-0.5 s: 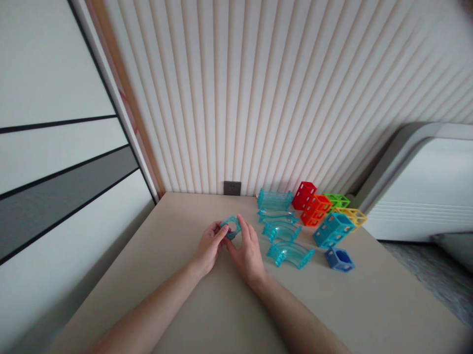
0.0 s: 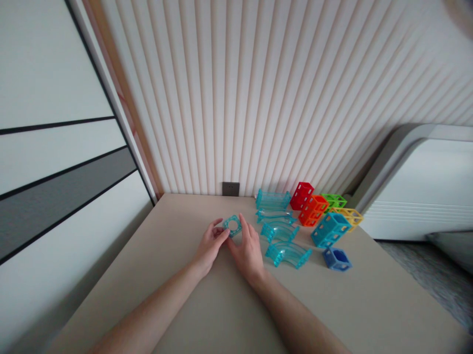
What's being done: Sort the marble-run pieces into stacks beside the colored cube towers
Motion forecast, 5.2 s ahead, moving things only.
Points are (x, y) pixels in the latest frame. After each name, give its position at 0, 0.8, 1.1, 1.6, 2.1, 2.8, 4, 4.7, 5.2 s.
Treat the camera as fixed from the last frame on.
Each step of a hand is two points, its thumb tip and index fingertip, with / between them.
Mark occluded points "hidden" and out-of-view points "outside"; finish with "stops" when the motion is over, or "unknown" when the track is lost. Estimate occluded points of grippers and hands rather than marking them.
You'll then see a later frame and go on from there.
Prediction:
right hand: (232, 235)/(240, 214) (236, 241)/(237, 215) (235, 240)/(235, 216) (233, 241)/(231, 219) (238, 242)/(240, 220) (237, 238)/(235, 219) (234, 229)/(238, 218) (239, 225)/(232, 223) (238, 228)/(234, 228)

